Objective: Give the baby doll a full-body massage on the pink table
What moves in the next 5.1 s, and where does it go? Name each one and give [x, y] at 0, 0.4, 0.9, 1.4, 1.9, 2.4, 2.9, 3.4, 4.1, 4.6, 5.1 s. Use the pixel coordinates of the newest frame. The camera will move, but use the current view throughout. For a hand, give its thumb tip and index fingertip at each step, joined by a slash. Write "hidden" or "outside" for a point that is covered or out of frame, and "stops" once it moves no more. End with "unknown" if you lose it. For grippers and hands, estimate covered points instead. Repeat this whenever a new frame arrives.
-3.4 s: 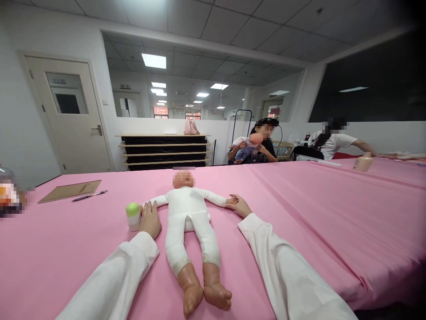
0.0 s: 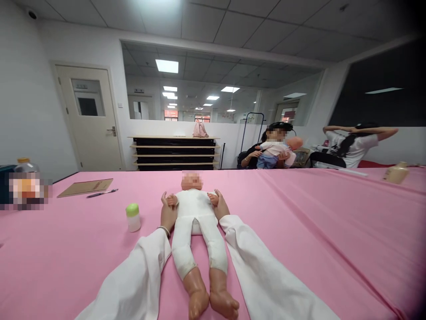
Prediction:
left hand: [173, 204]/[166, 192] [174, 190]/[170, 187] [173, 194]/[162, 187] [174, 206]/[168, 200] [174, 191]/[172, 189] [175, 191]/[171, 188] [173, 204]/[168, 197] [175, 203]/[169, 195] [177, 192]/[175, 188] [175, 200]/[167, 192] [175, 206]/[170, 200]

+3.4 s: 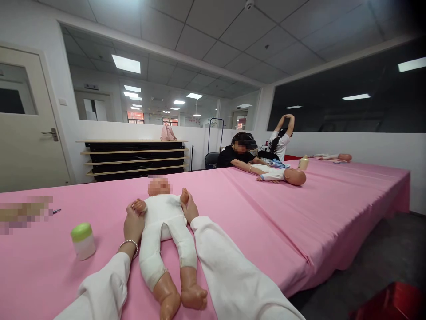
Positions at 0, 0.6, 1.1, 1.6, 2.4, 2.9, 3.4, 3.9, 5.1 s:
left hand: [142, 210]/[134, 204] [145, 199]/[143, 195] [142, 207]/[133, 200] [142, 214]/[136, 208] [143, 199]/[140, 195] [140, 210]/[130, 200] [142, 209]/[138, 205] [143, 197]/[137, 192] [142, 208]/[133, 198]
right hand: [182, 202]/[186, 189] [183, 193]/[182, 186] [186, 203]/[189, 190] [184, 206]/[187, 193] [185, 193]/[186, 186] [185, 206]/[184, 197] [183, 201]/[187, 189] [185, 191]/[186, 188] [186, 197]/[192, 189]

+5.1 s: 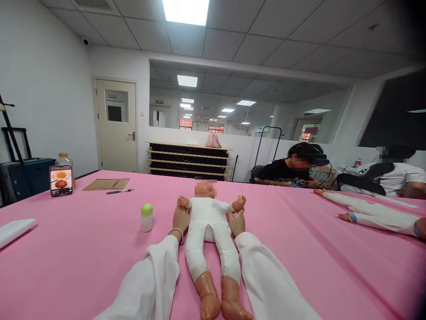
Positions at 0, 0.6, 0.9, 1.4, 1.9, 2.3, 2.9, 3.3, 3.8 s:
left hand: [187, 207]/[180, 196] [186, 196]/[183, 190] [186, 197]/[180, 188] [187, 209]/[187, 201] [189, 199]/[181, 189] [188, 194]/[186, 194] [188, 200]/[181, 192] [184, 211]/[188, 204] [188, 197]/[182, 188]
right hand: [229, 209]/[237, 203] [229, 202]/[232, 199] [231, 203]/[234, 200] [224, 213]/[229, 201] [227, 204]/[232, 195] [226, 200]/[226, 197] [226, 205]/[236, 195] [225, 214]/[232, 204] [227, 200]/[229, 194]

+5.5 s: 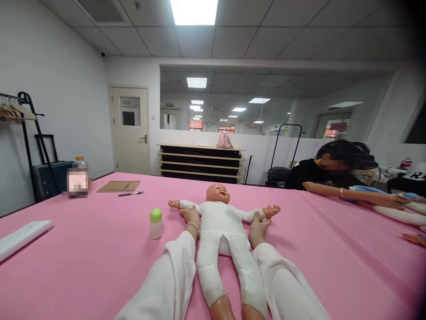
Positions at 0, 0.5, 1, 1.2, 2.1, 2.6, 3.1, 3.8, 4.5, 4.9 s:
right hand: [256, 212]/[267, 212] [231, 215]/[222, 203] [260, 218]/[270, 222] [248, 213]/[256, 204] [259, 217]/[264, 213] [234, 215]/[225, 207] [255, 216]/[263, 215] [235, 216]/[226, 207] [250, 213]/[259, 205] [233, 216]/[223, 206]

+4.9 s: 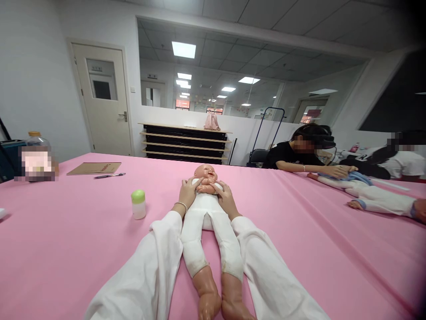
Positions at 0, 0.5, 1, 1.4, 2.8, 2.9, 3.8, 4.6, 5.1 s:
left hand: [195, 187]/[202, 178] [175, 184]/[161, 181] [188, 183]/[184, 171] [191, 186]/[194, 174] [169, 178]/[162, 174] [193, 171]/[194, 163] unknown
right hand: [218, 193]/[210, 184] [241, 193]/[249, 194] [226, 191]/[225, 180] [223, 192]/[218, 182] [290, 266]/[281, 256] [255, 210]/[241, 201] unknown

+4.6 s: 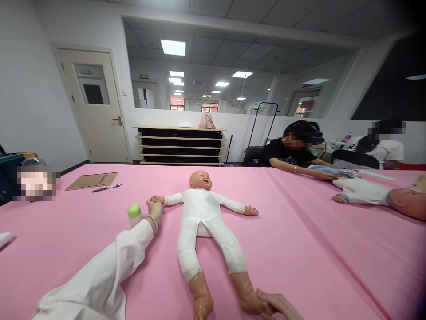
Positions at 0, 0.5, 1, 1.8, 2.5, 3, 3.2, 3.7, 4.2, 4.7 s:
left hand: [159, 197]/[155, 192] [202, 192]/[204, 192] [160, 186]/[158, 182] [160, 191]/[157, 186] [181, 180]/[182, 175] [161, 206]/[153, 198] [197, 281]/[199, 255] [191, 309]/[200, 286] unknown

